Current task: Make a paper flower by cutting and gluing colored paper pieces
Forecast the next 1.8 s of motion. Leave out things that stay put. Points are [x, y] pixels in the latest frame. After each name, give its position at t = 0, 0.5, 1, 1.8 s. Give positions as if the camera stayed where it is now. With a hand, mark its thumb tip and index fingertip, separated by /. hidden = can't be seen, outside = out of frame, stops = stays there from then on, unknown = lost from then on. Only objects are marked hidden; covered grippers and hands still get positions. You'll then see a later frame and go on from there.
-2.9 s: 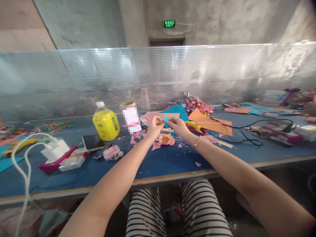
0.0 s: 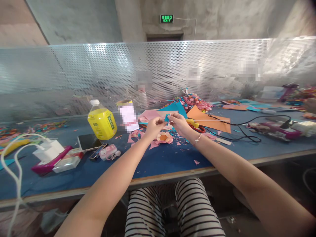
small blue paper strip: [167, 118] [166, 117] [161, 117] [163, 121]
left hand: [167, 122]/[164, 125] [166, 121]/[163, 122] [160, 119]/[157, 120] [160, 120]/[157, 122]
right hand: [168, 116]/[170, 118] [168, 117]/[169, 116] [193, 117]/[195, 120] unknown

